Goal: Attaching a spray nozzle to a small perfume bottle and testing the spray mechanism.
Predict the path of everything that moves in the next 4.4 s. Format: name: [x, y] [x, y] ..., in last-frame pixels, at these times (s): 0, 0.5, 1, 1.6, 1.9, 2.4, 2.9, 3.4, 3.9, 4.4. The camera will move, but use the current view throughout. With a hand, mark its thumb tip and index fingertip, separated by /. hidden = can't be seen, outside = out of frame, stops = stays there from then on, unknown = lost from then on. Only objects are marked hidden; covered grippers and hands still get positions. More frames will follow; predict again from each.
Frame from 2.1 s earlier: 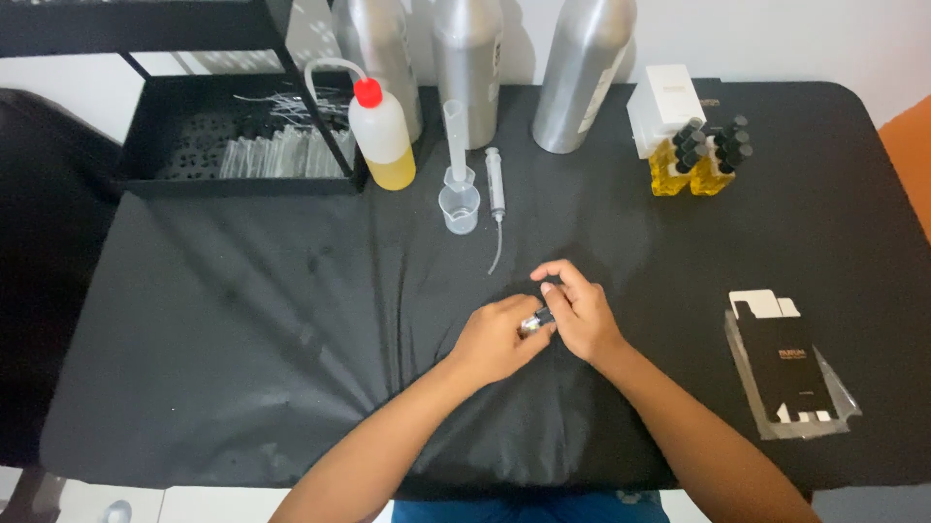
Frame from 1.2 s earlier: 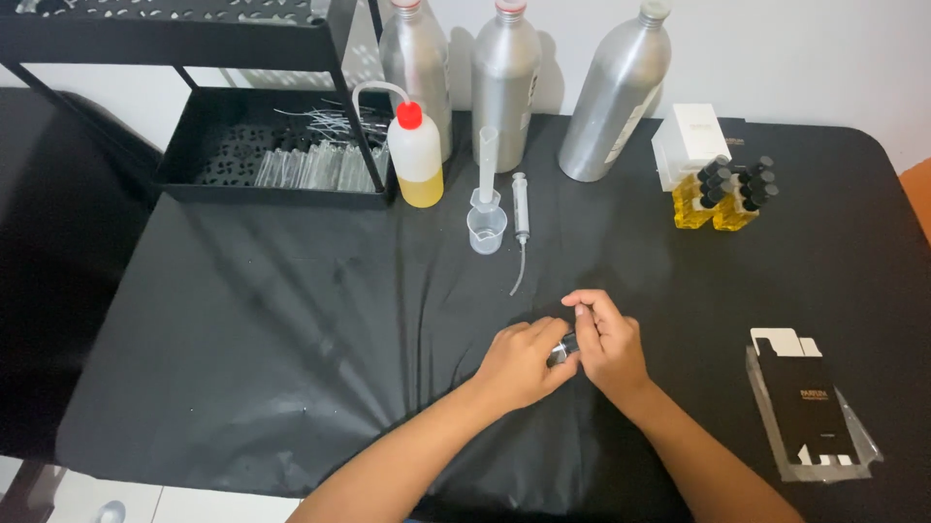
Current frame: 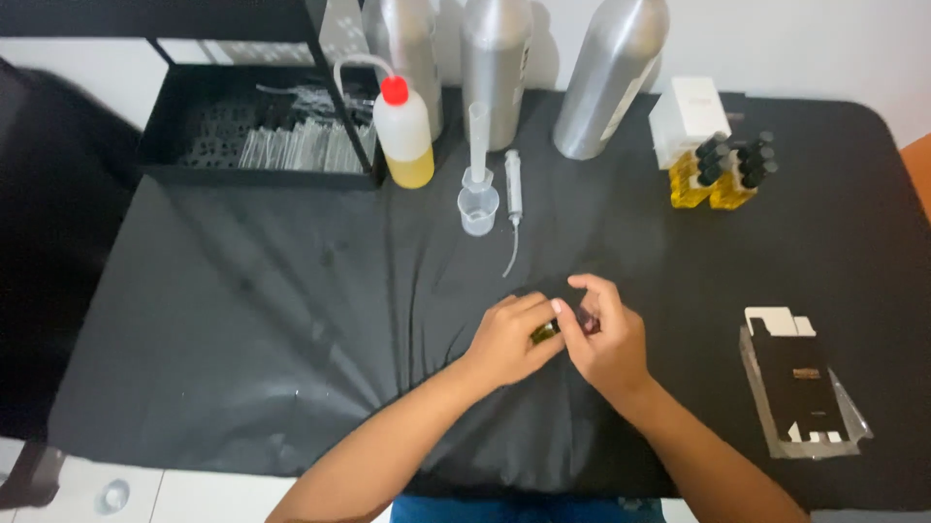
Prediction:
small glass perfume bottle with black spray nozzle: [545, 333] [541, 323] [535, 333] [536, 332] [541, 333] [539, 327] [512, 293] [516, 292] [530, 305] [528, 308]
left hand: [566, 327]/[554, 327] [559, 326]/[554, 323] [564, 335]/[563, 340] [559, 333]/[566, 335] [563, 328]/[549, 333] [563, 327]/[560, 322] [531, 289]/[539, 288] [535, 292]/[545, 285] [544, 307]/[536, 292] [545, 311]/[540, 299]
right hand: [561, 301]/[572, 281] [566, 296]/[565, 296] [550, 323]/[543, 316] [547, 319]/[537, 316] [558, 300]/[541, 273] [569, 292]/[550, 271] [586, 257]/[593, 234] [546, 292]/[544, 269] [552, 307]/[553, 287] [556, 301]/[551, 290]

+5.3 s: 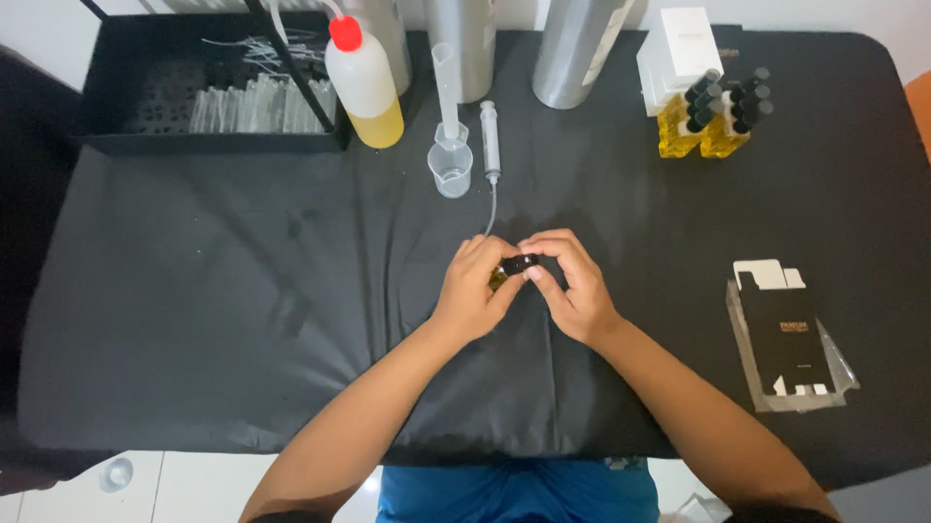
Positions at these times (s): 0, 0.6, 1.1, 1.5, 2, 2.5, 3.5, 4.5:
small glass perfume bottle with black spray nozzle: [505, 272] [507, 274] [522, 268] [522, 264] [523, 264] [527, 266] [523, 266] [517, 270]
left hand: [526, 272]/[521, 264] [532, 277]/[524, 261] [537, 282]/[530, 249] [538, 279]/[524, 241] [536, 275]/[514, 246] [542, 276]/[539, 248] [529, 279]/[538, 256] [538, 275]/[538, 257]
right hand: [532, 266]/[524, 251] [539, 264]/[528, 252] [552, 255]/[541, 244] [534, 262]/[526, 244] [531, 263]/[533, 244] [548, 260]/[555, 248] [529, 267]/[548, 258] [531, 269]/[553, 265]

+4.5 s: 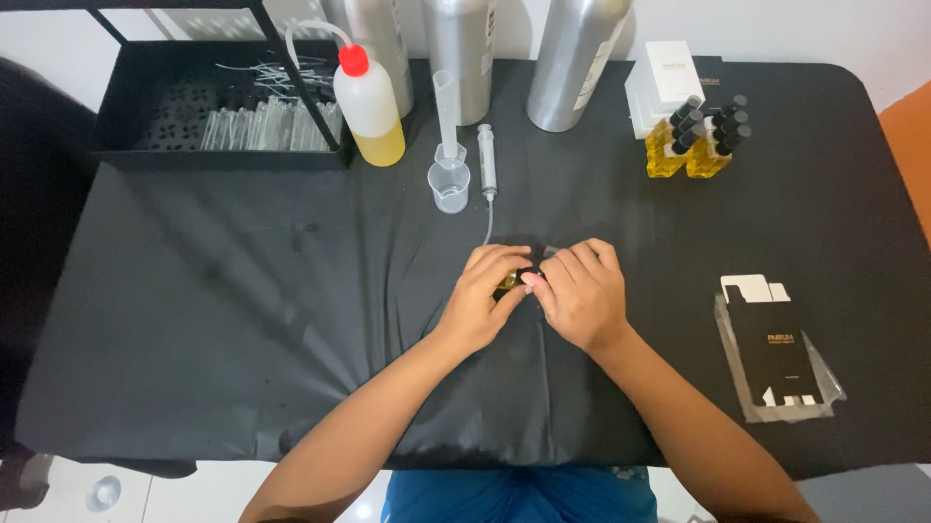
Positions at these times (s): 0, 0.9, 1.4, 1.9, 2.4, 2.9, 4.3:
small glass perfume bottle with black spray nozzle: [512, 279] [517, 270] [519, 265] [521, 264] [552, 254] [617, 242] [613, 251]
left hand: [533, 283]/[533, 266] [521, 283]/[522, 252] [523, 279]/[515, 248] [527, 280]/[516, 250] [541, 297]/[518, 233] [529, 282]/[511, 234] [515, 270]/[506, 234]
right hand: [526, 278]/[547, 274] [529, 269]/[542, 254] [525, 277]/[553, 223] [526, 279]/[549, 228] [546, 264]/[583, 207] [603, 237]/[648, 195] [600, 253]/[633, 203]

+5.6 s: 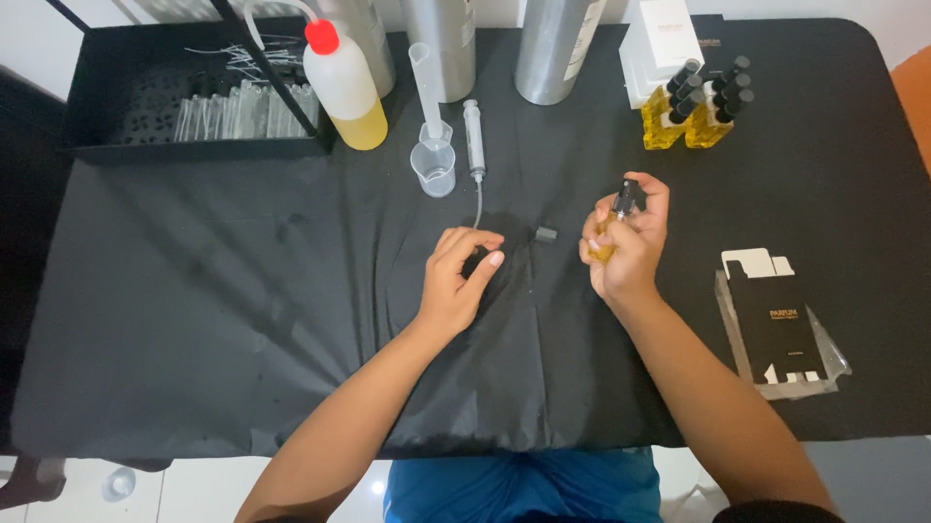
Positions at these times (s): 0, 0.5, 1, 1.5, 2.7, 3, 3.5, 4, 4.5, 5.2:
left hand: [499, 251]/[503, 244] [497, 249]/[499, 260] [495, 248]/[494, 265] [495, 249]/[494, 264] [493, 248]/[493, 259] [481, 239]/[485, 244] [499, 268]/[449, 219] [514, 274]/[458, 210] [522, 281]/[476, 211] [517, 273]/[475, 208]

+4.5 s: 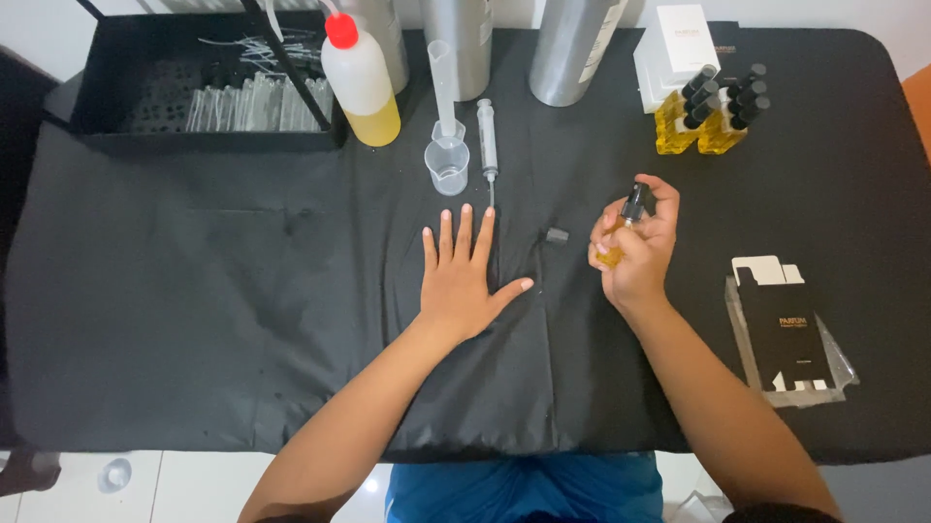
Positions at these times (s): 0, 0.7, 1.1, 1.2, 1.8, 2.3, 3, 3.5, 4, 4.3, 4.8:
small glass perfume bottle with black spray nozzle: [618, 235] [626, 236] [624, 245] [625, 242] [625, 246] [623, 240] [597, 246] [584, 246] [553, 250] [533, 252] [497, 256]
right hand: [604, 236]/[643, 180] [614, 236]/[653, 181] [614, 240]/[650, 187] [613, 238]/[650, 185] [613, 240]/[650, 188] [609, 238]/[650, 181] [578, 252]/[595, 202] [569, 247]/[577, 203] [526, 272]/[518, 243] [512, 293]/[502, 258] [528, 283]/[539, 207]

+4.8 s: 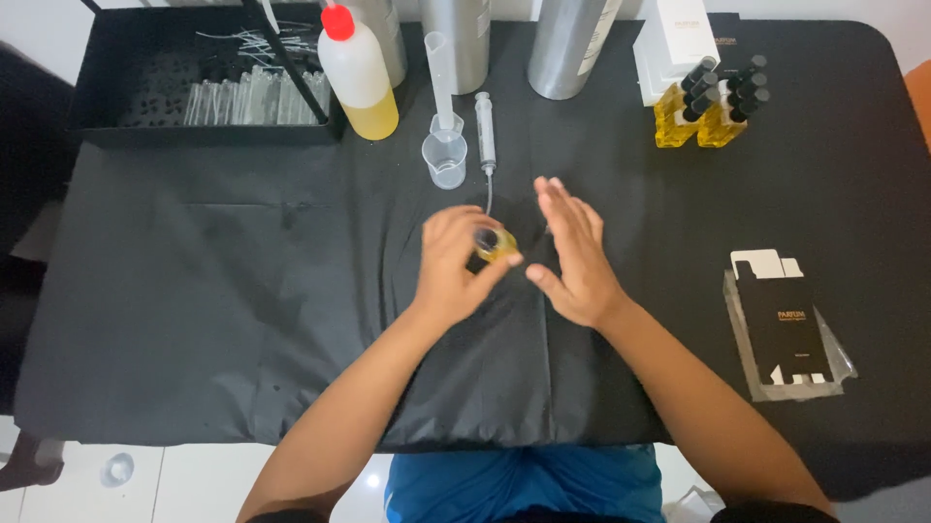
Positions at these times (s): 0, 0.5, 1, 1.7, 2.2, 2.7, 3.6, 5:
small glass perfume bottle with black spray nozzle: [496, 245] [349, 188] [349, 187] [358, 188] [358, 188] [329, 185] [337, 181] [422, 200]
left hand: [521, 259]/[497, 244] [376, 183]/[356, 180] [373, 180]/[343, 170] [380, 183]/[351, 172] [381, 183]/[358, 177] [359, 177]/[338, 172] [354, 177]/[342, 187] [448, 206]/[430, 179]
right hand: [526, 272]/[538, 196] [463, 236]/[499, 173] [488, 187]/[509, 188] [455, 202]/[478, 152] [428, 227]/[475, 171] [409, 276]/[438, 208] [459, 214]/[464, 188] [515, 244]/[527, 188]

